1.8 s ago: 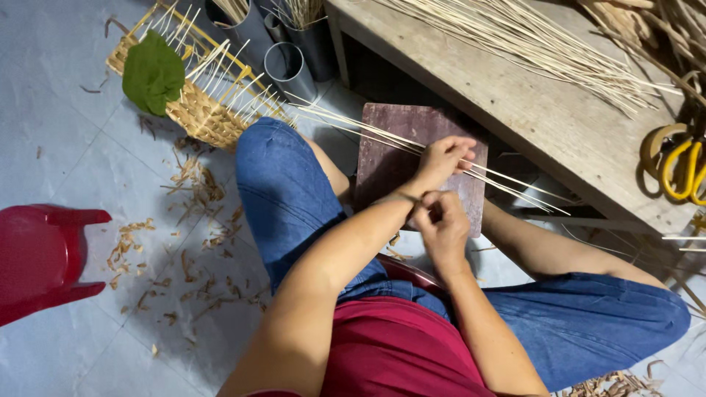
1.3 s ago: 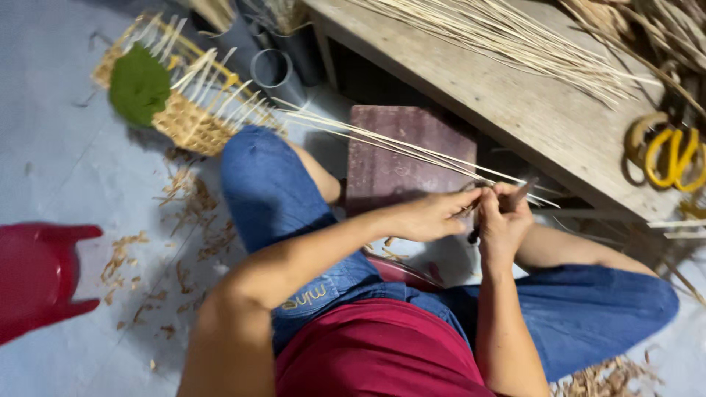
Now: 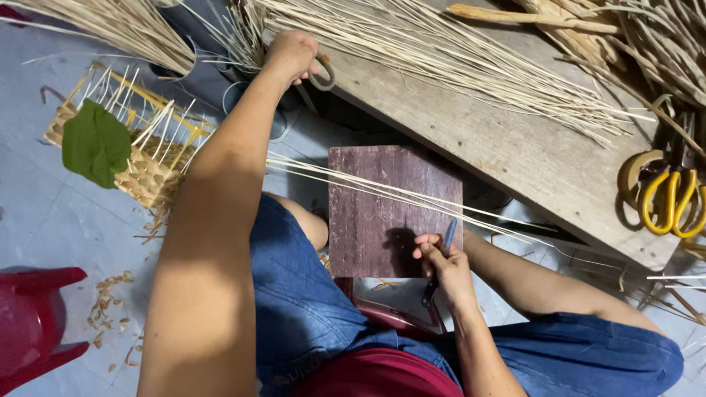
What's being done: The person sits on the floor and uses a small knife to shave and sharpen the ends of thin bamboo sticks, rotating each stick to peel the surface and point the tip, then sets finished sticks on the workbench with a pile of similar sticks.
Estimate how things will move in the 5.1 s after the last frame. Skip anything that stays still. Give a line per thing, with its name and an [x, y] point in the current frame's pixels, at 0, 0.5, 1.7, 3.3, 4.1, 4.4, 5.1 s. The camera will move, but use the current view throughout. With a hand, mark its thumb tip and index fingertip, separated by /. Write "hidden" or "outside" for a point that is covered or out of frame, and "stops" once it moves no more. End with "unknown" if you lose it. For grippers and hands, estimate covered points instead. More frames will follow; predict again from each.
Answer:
small black-handled knife: [440, 260] [440, 267] [420, 272] [423, 265] [459, 294] [435, 336] [463, 318]
brown ring bracelet: [321, 74] [320, 27] [313, 41] stops
thin bamboo stick: hidden hidden hidden hidden [440, 266] [390, 303] [392, 297]
left hand: [315, 41]/[323, 42] [313, 3]/outside [415, 81]/[420, 77] unknown
right hand: [425, 245]/[419, 241] [426, 250]/[420, 247] [405, 255]/[399, 252] [411, 245]/[402, 243] [463, 273]/[452, 241] [428, 308]/[420, 267] [464, 287]/[464, 253]

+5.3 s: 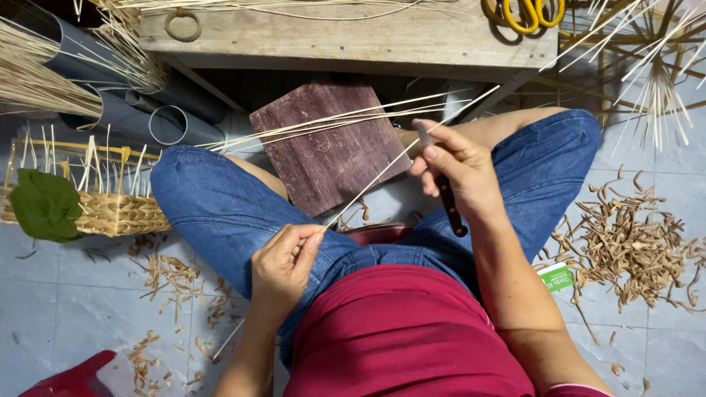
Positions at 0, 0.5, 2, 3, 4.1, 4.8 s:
small black-handled knife: [440, 179] [505, 150] [468, 165] [434, 190] [448, 194] [462, 172]
thin bamboo stick: [351, 204] [334, 211] [347, 222] [341, 207] [345, 203] [354, 217]
left hand: [319, 234]/[319, 230] [309, 235]/[310, 232] [330, 237]/[327, 233] [326, 226]/[324, 222] [326, 225]/[324, 221] [333, 239]/[330, 236]
right hand: [429, 150]/[418, 125] [510, 109]/[508, 85] [464, 131]/[461, 111] [416, 174]/[404, 154] [440, 164]/[434, 132] [454, 141]/[449, 121]

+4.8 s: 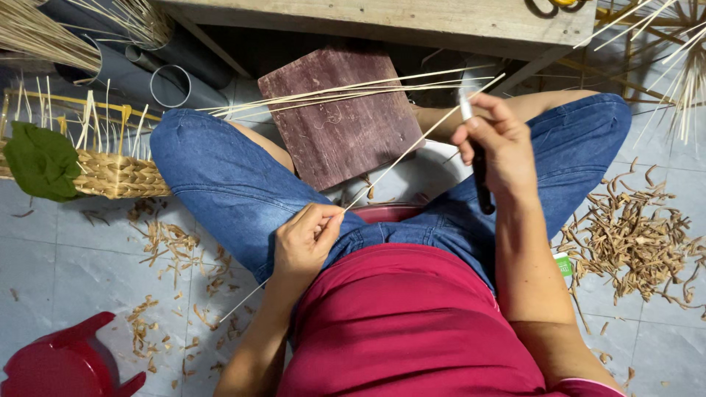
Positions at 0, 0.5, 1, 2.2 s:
small black-handled knife: [477, 154] [455, 179] [446, 167] [431, 172]
thin bamboo stick: [362, 194] [360, 177] [364, 188] [374, 172]
left hand: [340, 215]/[337, 212] [340, 199]/[339, 196] [342, 208]/[340, 205] [351, 196]/[349, 195]
right hand: [472, 120]/[468, 99] [446, 147]/[437, 118] [436, 138]/[424, 124] [419, 147]/[406, 135]

